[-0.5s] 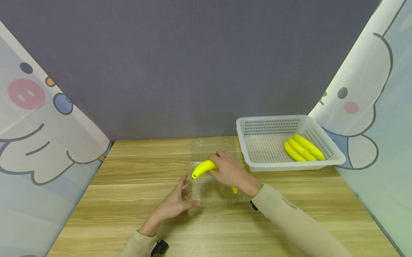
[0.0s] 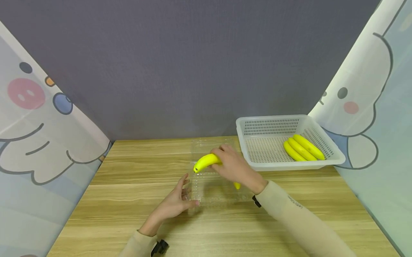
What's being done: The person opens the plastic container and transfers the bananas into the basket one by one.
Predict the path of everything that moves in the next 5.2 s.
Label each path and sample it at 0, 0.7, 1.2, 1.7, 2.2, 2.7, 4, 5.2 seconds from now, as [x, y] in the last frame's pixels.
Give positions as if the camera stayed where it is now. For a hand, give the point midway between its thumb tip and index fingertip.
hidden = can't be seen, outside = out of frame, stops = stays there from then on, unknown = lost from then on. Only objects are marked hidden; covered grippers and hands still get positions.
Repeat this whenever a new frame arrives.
yellow banana: [214, 158] [221, 151] [226, 147] [233, 140] [241, 134] [247, 132] [266, 124] [280, 130]
right hand: [209, 163] [216, 155] [222, 150] [229, 144] [238, 139] [245, 134] [266, 125] [280, 130]

